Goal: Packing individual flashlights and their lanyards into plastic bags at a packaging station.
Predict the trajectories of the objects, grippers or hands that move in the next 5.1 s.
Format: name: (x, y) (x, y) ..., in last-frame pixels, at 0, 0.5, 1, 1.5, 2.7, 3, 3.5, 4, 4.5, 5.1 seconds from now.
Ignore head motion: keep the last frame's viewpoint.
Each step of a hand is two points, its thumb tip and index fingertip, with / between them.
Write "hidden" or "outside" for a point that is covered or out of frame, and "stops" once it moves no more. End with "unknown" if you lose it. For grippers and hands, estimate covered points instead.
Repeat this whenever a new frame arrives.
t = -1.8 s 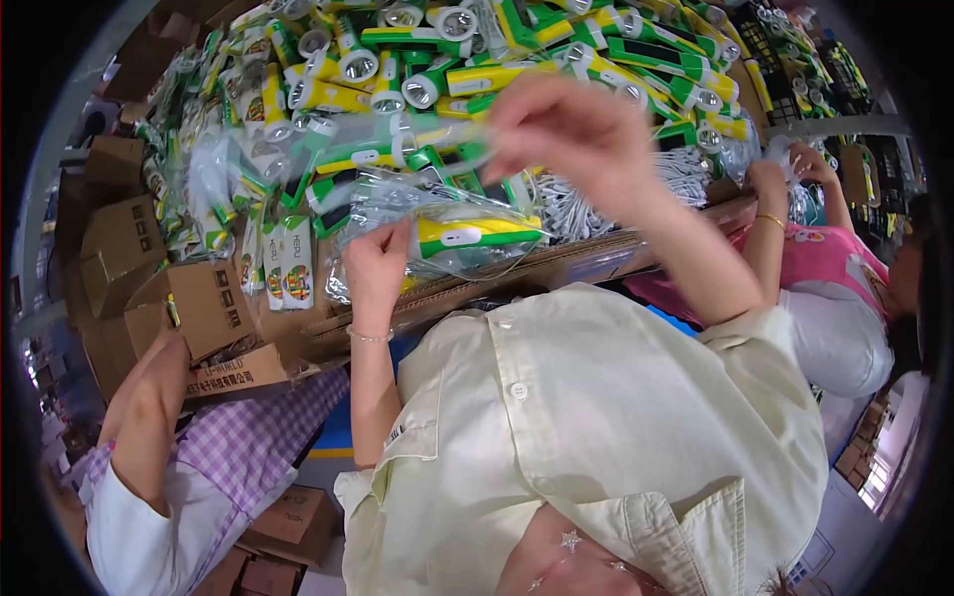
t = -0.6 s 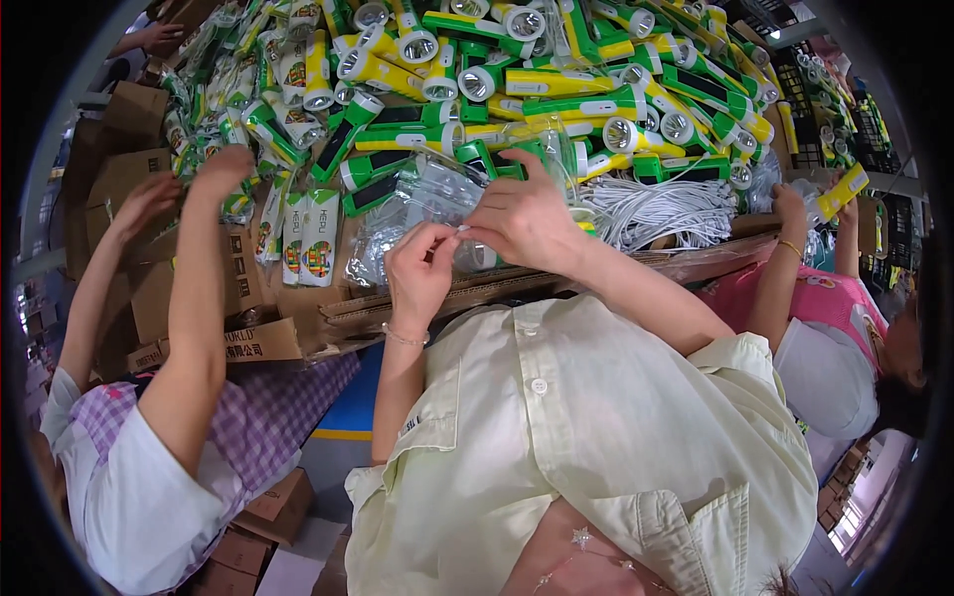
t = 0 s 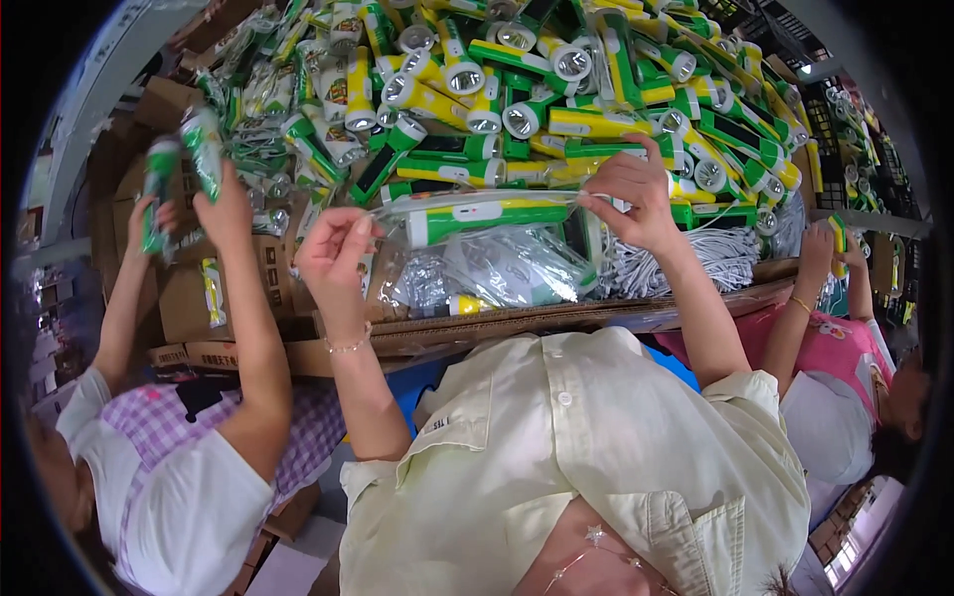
green and yellow flashlight: (489, 218) (518, 219) (500, 242) (532, 239) (520, 252) (506, 250) (258, 143) (247, 183) stops
clear plastic bag: (477, 215) (523, 216) (523, 234) (533, 233) (521, 247) (507, 247) (252, 146) (247, 183) stops
clear plastic bag: hidden hidden hidden hidden hidden hidden hidden (502, 265) (493, 246) (529, 242)
left hand: (365, 218)/(366, 216) (497, 216)/(499, 190) (559, 227)/(560, 215) (514, 226)/(514, 222) (507, 242)/(502, 239) (484, 242)/(479, 241) (228, 165)/(224, 165) (490, 260)/(491, 240) (509, 282)/(497, 237) (541, 275)/(530, 269)
right hand: (584, 198)/(591, 193) (564, 212)/(567, 202) (567, 228)/(573, 217) (583, 225)/(585, 214) (523, 243)/(522, 233) (530, 226)/(532, 221) (544, 246)/(551, 226) (525, 273)/(527, 254) (525, 259)/(529, 255) (566, 273)/(561, 268)

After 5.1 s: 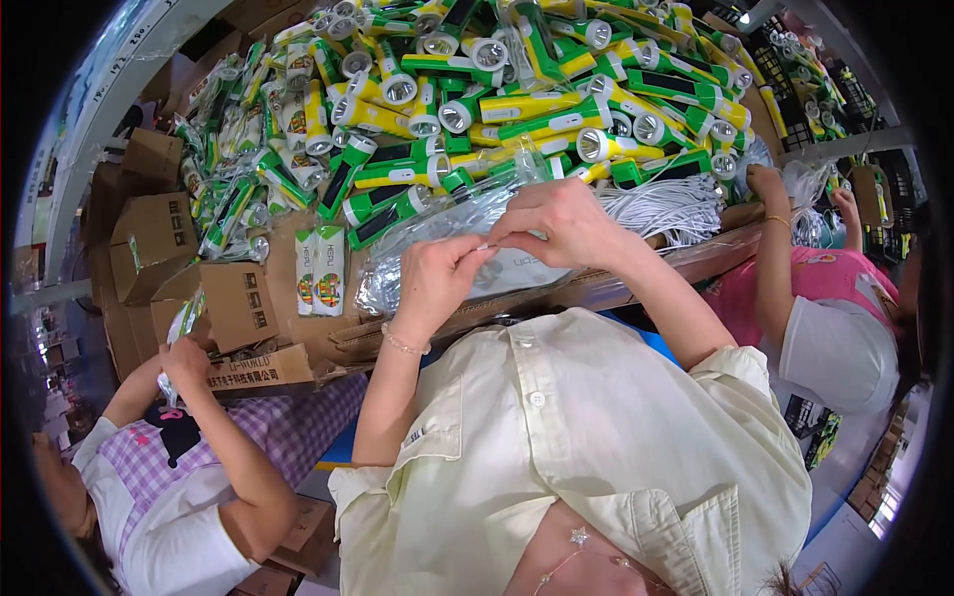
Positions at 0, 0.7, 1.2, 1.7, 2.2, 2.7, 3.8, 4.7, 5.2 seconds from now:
green and yellow flashlight: (555, 124) (555, 124) (555, 124) (562, 123) (494, 224) (465, 251) (497, 251) (481, 248) (488, 248)
clear plastic bag: (470, 221) (481, 201) (476, 207) (465, 202) (464, 214) (504, 195) (502, 245) (476, 242) (482, 243)
white lanyard cord: hidden hidden hidden hidden hidden hidden (570, 196) (434, 251) (355, 196)
left hand: (489, 252)/(478, 249) (467, 256)/(464, 250) (401, 253)/(398, 249) (413, 240)/(404, 244) (433, 244)/(427, 249) (445, 245)/(448, 231) (435, 245)/(430, 249) (439, 234)/(433, 242) (434, 235)/(432, 239)
right hand: (509, 243)/(502, 238) (535, 250)/(524, 243) (555, 116)/(563, 113) (561, 147)/(574, 120) (484, 265)/(481, 207) (489, 255)/(459, 229) (578, 214)/(577, 206) (482, 226)/(476, 221) (428, 186)/(418, 172)

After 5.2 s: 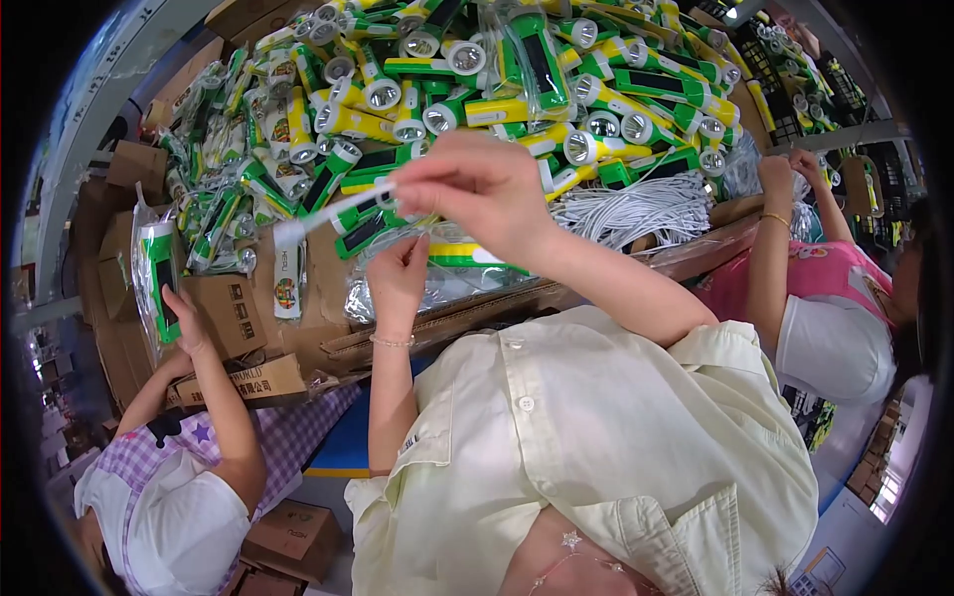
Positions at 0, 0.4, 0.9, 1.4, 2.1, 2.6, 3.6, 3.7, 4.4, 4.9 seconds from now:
green and yellow flashlight: (477, 253) (476, 250) (466, 255) (450, 251) (401, 212) (199, 187) (221, 149) stops
clear plastic bag: (471, 250) (469, 248) (457, 257) (440, 253) (389, 206) (194, 192) (221, 149) stops
white lanyard cord: (340, 209) (466, 223) (442, 240) (420, 254) hidden hidden hidden hidden hidden hidden
clear plastic bag: hidden hidden hidden hidden hidden (411, 264) (462, 245) (465, 241) (480, 216) (485, 217)
left hand: (422, 241)/(420, 245) (424, 239)/(418, 237) (419, 268)/(421, 250) (416, 263)/(417, 259) (322, 256)/(321, 256) (175, 223)/(174, 226) (473, 266)/(462, 243) (473, 273)/(465, 242) (492, 245)/(485, 238) (466, 252)/(463, 243)
right hand: (415, 195)/(404, 182) (506, 232)/(493, 225) (443, 251)/(441, 237) (426, 263)/(421, 249) (490, 189)/(496, 183) (457, 250)/(453, 235) (476, 241)/(475, 238) (492, 234)/(490, 230) (510, 237)/(505, 235) (531, 248)/(517, 245)

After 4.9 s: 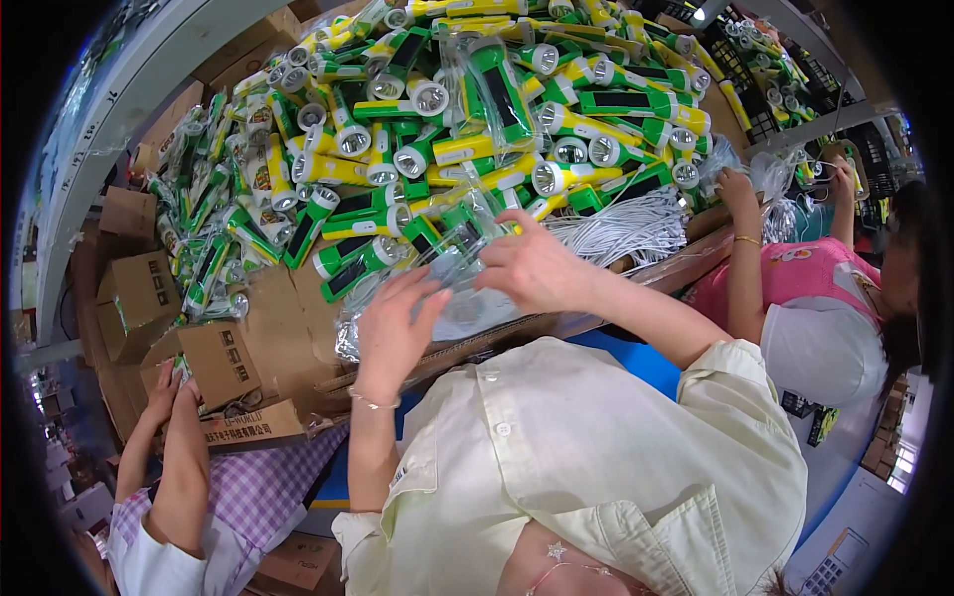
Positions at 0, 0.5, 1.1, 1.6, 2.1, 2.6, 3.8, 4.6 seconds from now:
green and yellow flashlight: (638, 103) (638, 103) (628, 101) (526, 200) (452, 301) (451, 286) (486, 266) (468, 284)
clear plastic bag: (455, 261) (445, 296) (451, 280) (455, 282) (463, 252) (451, 281) (470, 275) (464, 284)
left hand: (439, 295)/(437, 287) (380, 304)/(372, 303) (394, 300)/(388, 311) (416, 282)/(410, 278) (414, 290)/(412, 270) (400, 292)/(403, 279) (423, 287)/(423, 274) (409, 283)/(412, 292)
right hand: (504, 285)/(489, 284) (544, 279)/(536, 273) (618, 112)/(615, 88) (523, 230)/(502, 189) (474, 302)/(440, 279) (480, 289)/(462, 266) (475, 286)/(457, 274) (591, 172)/(586, 162)

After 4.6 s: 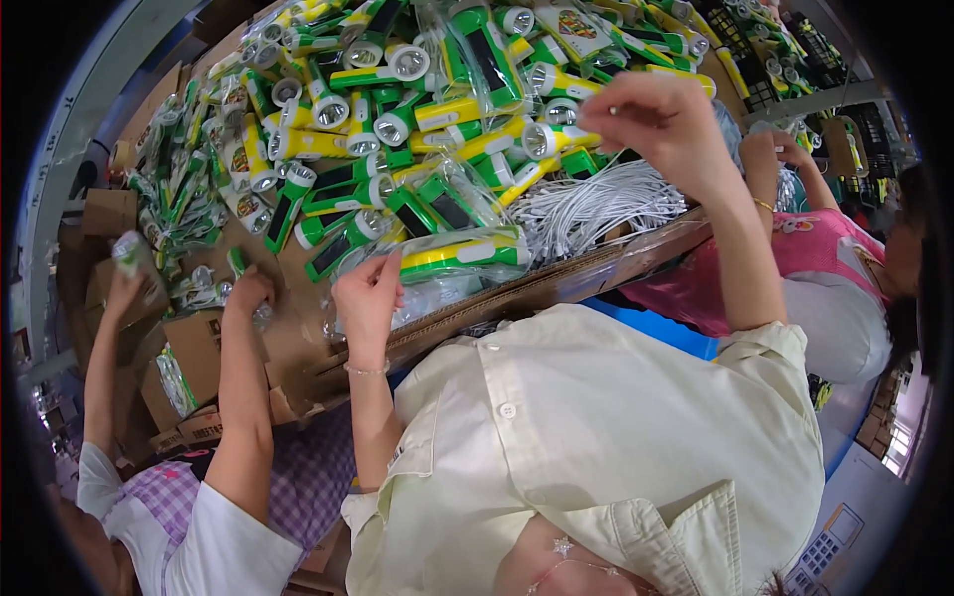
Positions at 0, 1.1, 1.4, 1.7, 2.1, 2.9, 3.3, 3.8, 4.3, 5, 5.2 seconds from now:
green and yellow flashlight: (459, 253) (453, 248) (455, 248) (435, 249) (387, 254) (200, 281) stops
clear plastic bag: (455, 253) (447, 247) (449, 244) (428, 250) (379, 252) (200, 281) stops
white lanyard cord: (608, 134) (431, 231) (447, 224) hidden hidden hidden hidden hidden hidden hidden hidden
green and yellow flashlight: (346, 198) (346, 198) (346, 198) (346, 198) (346, 198) (346, 198) (346, 198) (346, 198) (346, 198) (352, 222) (353, 249)
clear plastic bag: hidden hidden hidden hidden hidden (379, 279) (417, 268) (429, 283) (413, 278) (392, 278) (402, 274)
left hand: (396, 254)/(400, 263) (403, 253)/(404, 246) (411, 254)/(411, 244) (398, 259)/(402, 252) (314, 276)/(314, 276) (319, 270)/(314, 257) (428, 276)/(421, 269) (415, 300)/(405, 298) (388, 301)/(382, 296) (362, 311)/(358, 323) (372, 303)/(366, 310)
right hand: (592, 131)/(586, 120) (487, 238)/(478, 232) (506, 232)/(504, 228) (409, 250)/(407, 235) (434, 207)/(437, 199) (415, 277)/(403, 266) (432, 270)/(423, 256) (477, 268)/(468, 272) (480, 283)/(460, 282) (348, 220)/(364, 198) (355, 269)/(369, 244)

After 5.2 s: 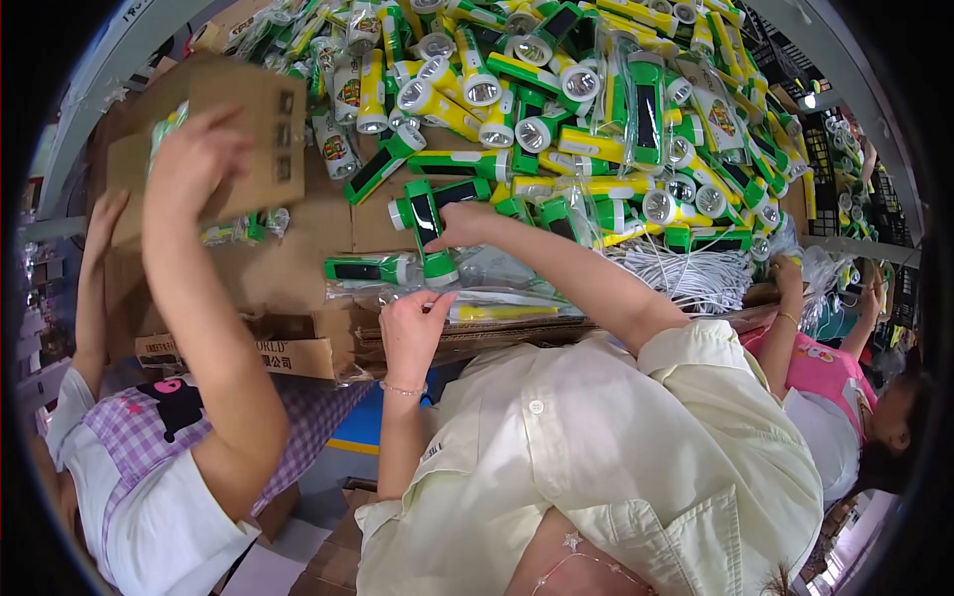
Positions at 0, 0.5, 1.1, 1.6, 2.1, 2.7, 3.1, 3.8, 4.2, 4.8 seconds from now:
green and yellow flashlight: (429, 231) (541, 281) (537, 290) (547, 273) (554, 266) (546, 274) (537, 281) (543, 276) (445, 231) (517, 240)
clear plastic bag: (484, 276) (502, 245) (531, 268) (539, 268) (547, 260) (538, 261) (525, 273) (498, 269) (436, 229) (515, 237)
white lanyard cord: hidden hidden hidden (654, 259) (556, 219) (531, 263) (494, 277) hidden hidden hidden
left hand: (450, 296)/(438, 300) (462, 282)/(460, 274) (503, 286)/(497, 286) (480, 276)/(478, 287) (494, 279)/(482, 288) (494, 282)/(493, 268) (489, 287)/(491, 274) (481, 280)/(484, 277) (341, 230)/(344, 236) (483, 251)/(483, 217)
right hand: (429, 252)/(446, 231) (531, 295)/(516, 270) (572, 290)/(566, 281) (673, 288)/(679, 287) (633, 223)/(627, 215) (594, 255)/(595, 254) (534, 272)/(524, 257) (500, 283)/(502, 270) (541, 211)/(548, 201) (549, 229)/(555, 215)

